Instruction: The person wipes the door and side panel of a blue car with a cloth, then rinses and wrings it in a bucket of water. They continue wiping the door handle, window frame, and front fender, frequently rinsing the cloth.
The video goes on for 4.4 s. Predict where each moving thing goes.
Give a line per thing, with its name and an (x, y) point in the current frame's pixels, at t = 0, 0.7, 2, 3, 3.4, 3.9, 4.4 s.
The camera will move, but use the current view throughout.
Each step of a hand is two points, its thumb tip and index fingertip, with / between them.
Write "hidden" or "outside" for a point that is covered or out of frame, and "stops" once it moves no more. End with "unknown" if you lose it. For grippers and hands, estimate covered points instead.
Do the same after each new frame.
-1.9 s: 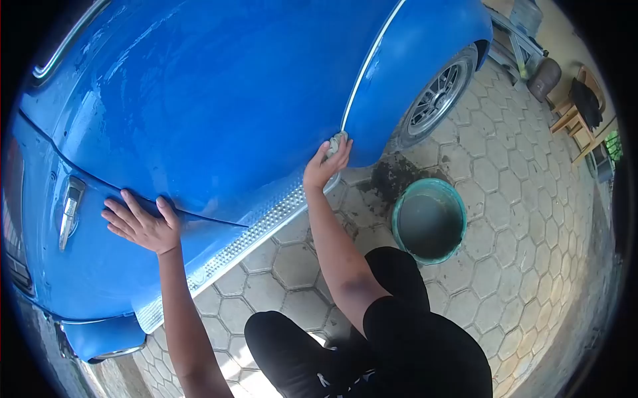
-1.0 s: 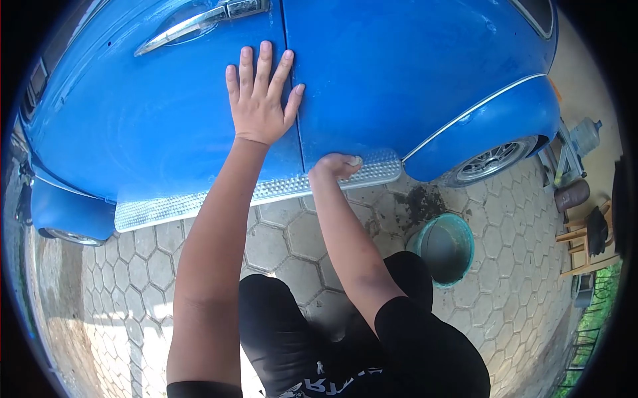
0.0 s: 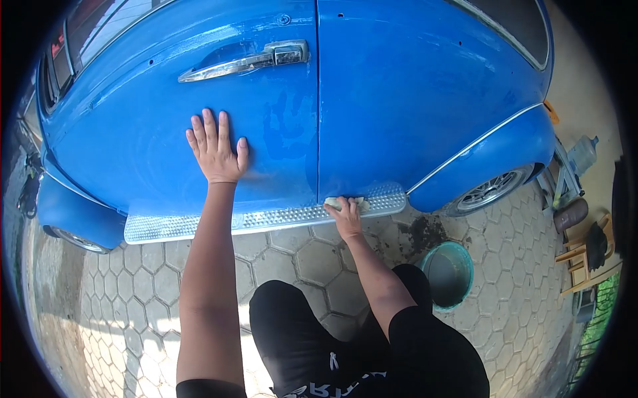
pale green cloth: (344, 203) (317, 140) (418, 70) (288, 123) (262, 158) (273, 161) (233, 168)
right hand: (338, 213)/(324, 204) (318, 150)/(305, 139) (415, 60)/(418, 47) (302, 134)/(283, 126) (278, 175)/(257, 167) (282, 172)/(260, 172) (250, 173)/(224, 176)

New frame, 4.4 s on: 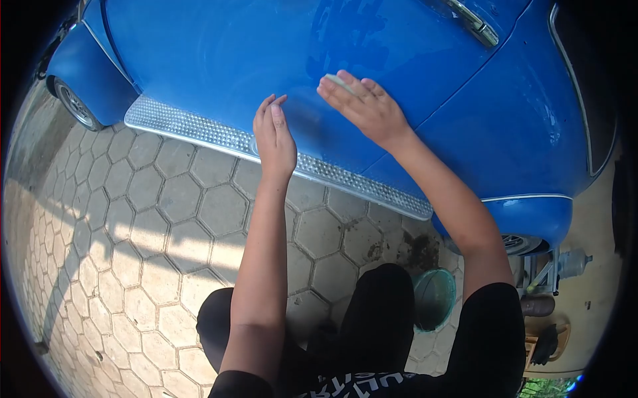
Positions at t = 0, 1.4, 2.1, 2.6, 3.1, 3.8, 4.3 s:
pale green cloth: (336, 84) (304, 205) (359, 203) (471, 264) (457, 316) (446, 302) (467, 310)
left hand: (274, 106)/(284, 98) (230, 170)/(230, 167) (369, 213)/(355, 194) (469, 236)/(469, 232) (461, 318)/(460, 309) (461, 298)/(454, 294) (466, 302)/(460, 296)
right hand: (347, 100)/(323, 84) (306, 217)/(302, 205) (364, 210)/(368, 207) (482, 269)/(475, 271) (476, 314)/(473, 312) (443, 307)/(452, 302) (476, 323)/(481, 314)

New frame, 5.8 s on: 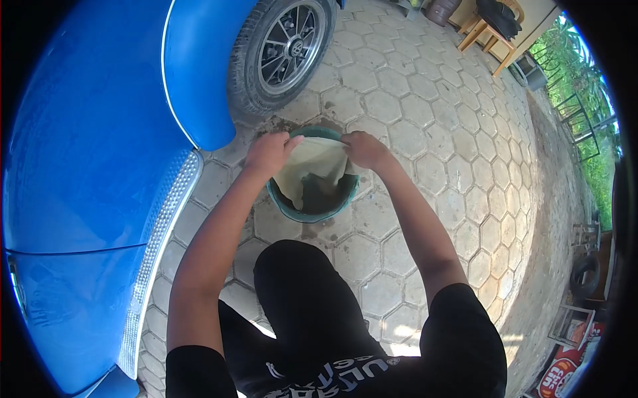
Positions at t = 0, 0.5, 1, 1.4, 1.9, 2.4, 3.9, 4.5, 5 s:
pale green cloth: (312, 164) (316, 194) (313, 184) (316, 161) (315, 146) (325, 129) (323, 183) (319, 183) (318, 179)
left hand: (300, 140)/(284, 147) (303, 201)/(305, 188) (308, 179)/(301, 176) (319, 137)/(309, 136) (312, 130)/(309, 124) (330, 161)/(327, 165) (313, 172)/(323, 156) (311, 187)/(311, 184) (311, 191)/(314, 174)
right hand: (346, 148)/(342, 143) (326, 194)/(324, 188) (324, 181)/(321, 179) (323, 151)/(322, 140) (323, 135)/(319, 122) (339, 107)/(333, 94) (329, 169)/(310, 179) (329, 184)/(326, 183) (327, 185)/(323, 170)

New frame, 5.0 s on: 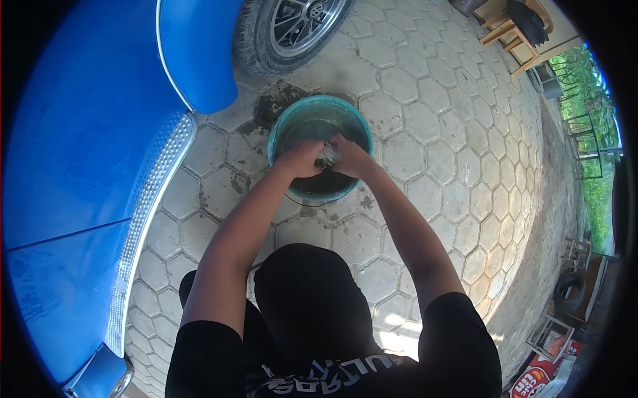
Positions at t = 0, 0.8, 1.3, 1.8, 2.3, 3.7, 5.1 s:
pale green cloth: (327, 154) (115, 237) (111, 284) hidden (101, 290) (118, 263) (98, 375)
left hand: (318, 167)/(324, 149) (139, 236)/(119, 225) (161, 306)/(146, 302) (131, 332)/(126, 324) (130, 343)/(127, 333) (143, 356)/(141, 347) (77, 385)/(77, 376)
right hand: (337, 162)/(334, 146) (106, 246)/(107, 229) (124, 285)/(120, 292) unknown

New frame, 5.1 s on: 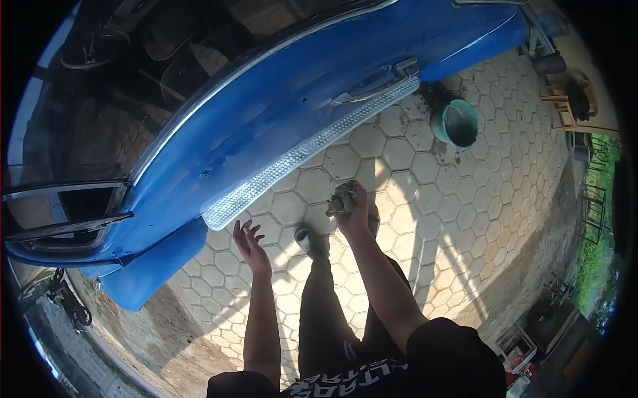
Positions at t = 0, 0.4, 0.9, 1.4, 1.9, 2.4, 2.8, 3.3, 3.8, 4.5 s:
pale green cloth: (344, 197) (312, 196) (276, 172) (279, 166) (282, 161) (279, 163) (253, 181) (243, 186) (217, 207) (208, 208)
left hand: (245, 230)/(238, 221) (225, 229)/(202, 232) (205, 222)/(199, 223) (209, 233)/(200, 226) (211, 239)/(203, 224) (210, 238)/(203, 220) (203, 244)/(198, 224) (194, 265)/(188, 245) (191, 281)/(184, 263) (189, 282)/(182, 264)
right hand: (359, 187)/(348, 186) (322, 189)/(317, 186) (287, 172)/(288, 165) (277, 167)/(288, 162) (279, 162)/(286, 156) (275, 164)/(282, 158) (249, 183)/(254, 177) (239, 184)/(249, 179) (217, 201)/(225, 195) (210, 203)/(210, 197)

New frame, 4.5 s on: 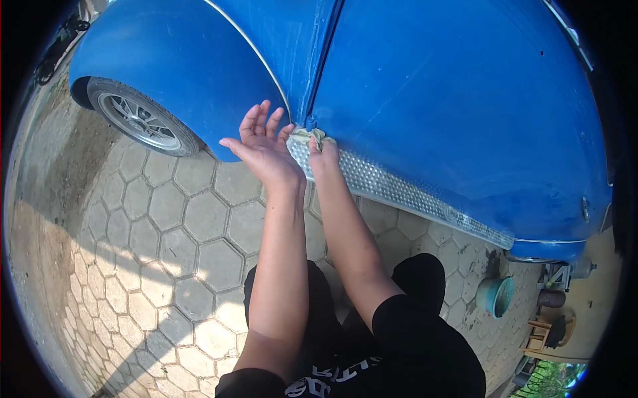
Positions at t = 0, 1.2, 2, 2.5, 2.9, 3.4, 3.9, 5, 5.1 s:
pale green cloth: (311, 138) (333, 149) (407, 177) (442, 193) (472, 210) (501, 230) (462, 205) (484, 208) (459, 190)
left hand: (218, 139)/(258, 107) (272, 122)/(312, 103) (278, 127)/(316, 106) (349, 120)/(371, 116) (358, 127)/(380, 119) (430, 170)/(423, 170) (471, 206)/(464, 210) (348, 151)/(369, 150) (313, 148)/(342, 142)
right hand: (328, 138)/(330, 134) (332, 159)/(339, 149) (312, 128)/(316, 129) (438, 204)/(440, 206) (352, 151)/(357, 153) (499, 231)/(504, 226) (465, 201)/(466, 202) (484, 201)/(487, 207) (458, 183)/(464, 189)

